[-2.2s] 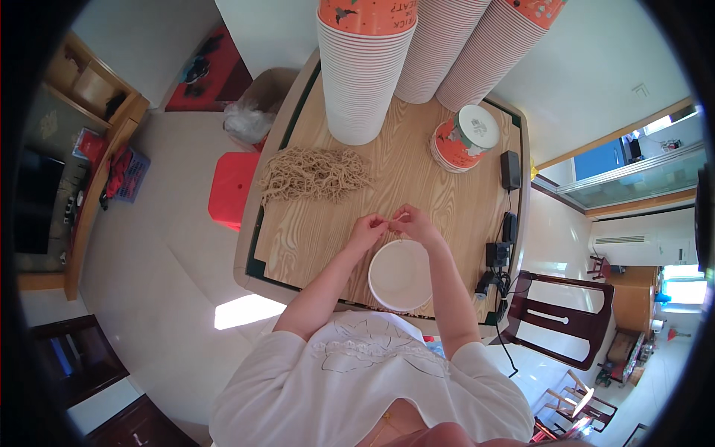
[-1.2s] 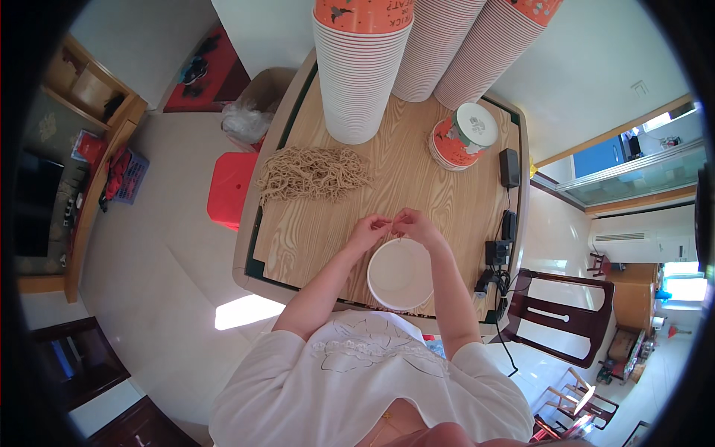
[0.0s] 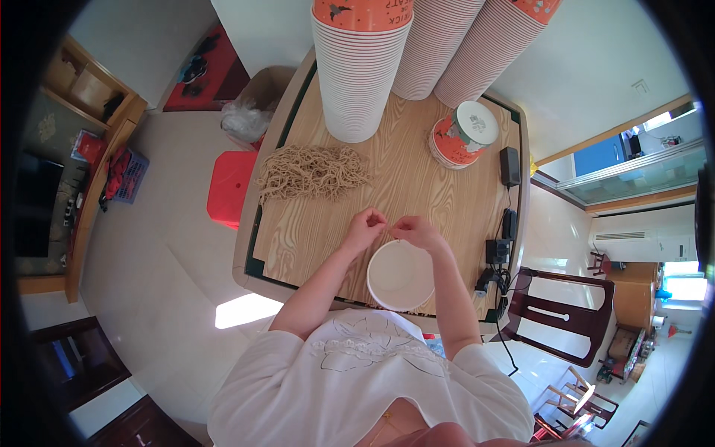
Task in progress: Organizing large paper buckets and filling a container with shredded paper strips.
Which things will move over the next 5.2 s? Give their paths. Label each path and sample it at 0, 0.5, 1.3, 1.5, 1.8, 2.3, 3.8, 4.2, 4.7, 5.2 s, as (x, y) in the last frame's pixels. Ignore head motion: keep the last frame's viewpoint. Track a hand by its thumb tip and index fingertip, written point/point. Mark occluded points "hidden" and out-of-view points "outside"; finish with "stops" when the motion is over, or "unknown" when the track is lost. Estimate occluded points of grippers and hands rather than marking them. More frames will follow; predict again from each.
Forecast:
orange Halloween paper bucket with white inside: (400, 275) (401, 275) (400, 275) (401, 275) (401, 275) (403, 277) (406, 243) (399, 251) stops
piece of brown twine: (389, 228) (393, 230) (394, 228) (394, 229) (394, 229) (398, 234) hidden hidden (393, 227) (377, 241)
left hand: (386, 225)/(384, 222) (390, 232)/(388, 227) (388, 227)/(389, 222) (389, 227)/(390, 223) (389, 225)/(390, 222) (390, 230)/(391, 227) (356, 231)/(357, 227) (383, 211)/(385, 205) (385, 229)/(384, 225) (370, 241)/(370, 238)
right hand: (396, 230)/(398, 231) (397, 231)/(398, 235) (396, 226)/(396, 233) (396, 227)/(397, 234) (394, 228)/(396, 234) (399, 232)/(400, 238) (438, 232)/(436, 226) (415, 225)/(417, 204) (402, 234)/(405, 222) (386, 245)/(391, 241)

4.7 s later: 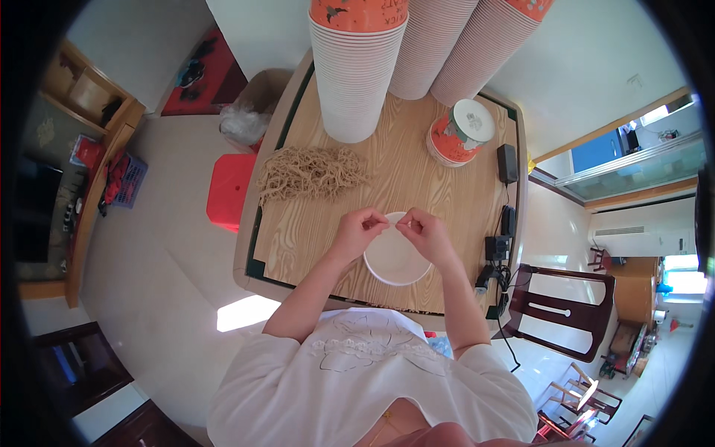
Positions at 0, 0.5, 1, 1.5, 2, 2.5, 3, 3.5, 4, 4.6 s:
orange Halloween paper bucket with white inside: (397, 251) (397, 251) (397, 251) (397, 251) (399, 247) (399, 247) (400, 246) (397, 248) (399, 271) (392, 273)
piece of brown twine: (392, 225) (377, 238) (367, 238) (369, 245) (364, 246) (363, 245) (391, 251) (372, 226) (398, 255) (390, 266)
left hand: (384, 226)/(383, 223) (370, 239)/(369, 236) (362, 238)/(362, 236) (351, 243)/(353, 237) (356, 249)/(358, 239) (357, 249)/(359, 240) (355, 239)/(356, 240) (365, 228)/(367, 230) (384, 225)/(384, 226) (375, 229)/(375, 228)
right hand: (401, 231)/(403, 219) (385, 243)/(390, 239) (370, 244)/(372, 242) (376, 249)/(379, 249) (370, 249)/(374, 247) (368, 247)/(372, 246) (352, 274)/(349, 261) (372, 219)/(372, 214) (388, 231)/(393, 230) (383, 231)/(384, 230)

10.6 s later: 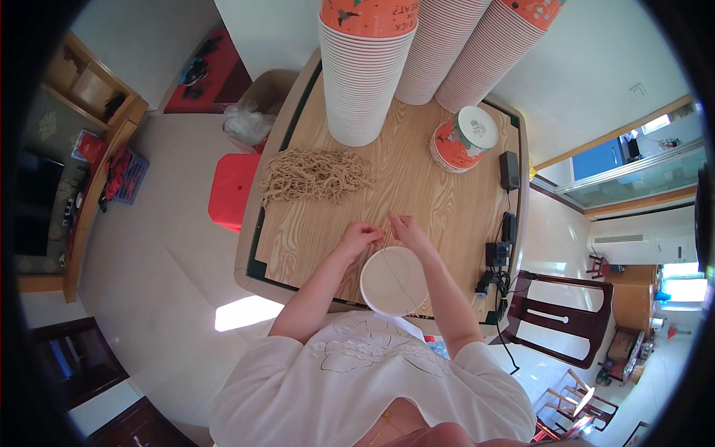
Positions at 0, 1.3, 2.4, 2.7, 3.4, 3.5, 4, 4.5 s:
piece of brown twine: (393, 274) (392, 271) (386, 256) (386, 260) (391, 274) stops
left hand: (381, 233)/(383, 233) (376, 243)/(382, 242) (373, 248)/(373, 245) (375, 247)/(380, 242) (374, 234)/(378, 237) stops
right hand: (389, 217)/(393, 233) (384, 229)/(385, 229) (388, 234)/(388, 232) (386, 235)/(387, 233) (386, 236)/(388, 234) (385, 237)/(386, 235) (387, 240)/(386, 236) (383, 235)/(384, 232)

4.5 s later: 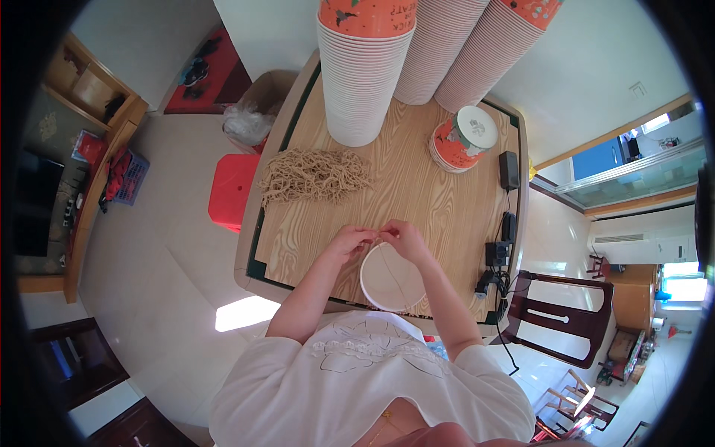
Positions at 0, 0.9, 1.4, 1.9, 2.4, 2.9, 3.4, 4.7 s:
orange Halloween paper bucket with white inside: (392, 276) (392, 277) (393, 277) (394, 277) (396, 281) (391, 284) (384, 269) (375, 261)
piece of brown twine: (390, 269) (389, 268) (389, 268) (385, 262) (424, 260) hidden hidden hidden
left hand: (373, 234)/(375, 234) (371, 236)/(372, 235) (375, 238)/(377, 234) (375, 237)/(373, 223) (369, 238)/(368, 226) (373, 232)/(373, 222) (355, 253)/(357, 244) (355, 236)/(359, 226)
right hand: (383, 235)/(384, 232) (382, 238)/(381, 226) (384, 238)/(381, 227) (379, 235)/(380, 236) (389, 244)/(389, 247) (379, 269)/(381, 238) (417, 244)/(415, 230) (401, 233)/(399, 230)

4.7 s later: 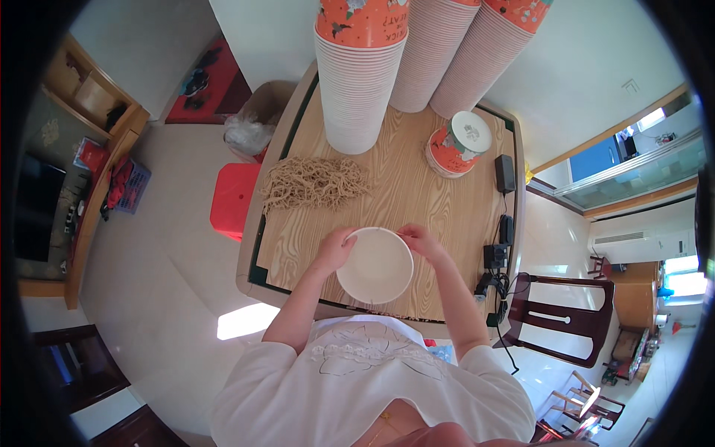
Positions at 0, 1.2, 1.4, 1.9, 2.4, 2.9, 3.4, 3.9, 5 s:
orange Halloween paper bucket with white inside: (374, 265) (422, 178) (470, 152) (474, 131) (463, 131) (442, 126) stops
orange Halloween paper bucket with green band: (362, 22) (362, 22) (362, 22) (362, 22) (362, 22) (363, 2) outside outside outside
left hand: (354, 240)/(358, 231) (408, 209)/(400, 193) (448, 183)/(443, 176) (465, 166)/(466, 163) (399, 160)/(395, 155) (315, 39)/(309, 39) (317, 36)/(316, 39) (315, 25)/(316, 29) outside
right hand: (399, 238)/(397, 235) (450, 197)/(453, 191) (483, 177)/(485, 171) (482, 150)/(483, 143) (463, 144)/(464, 139) (414, 42)/(410, 43) (411, 36)/(410, 43) (416, 27)/(413, 34) outside

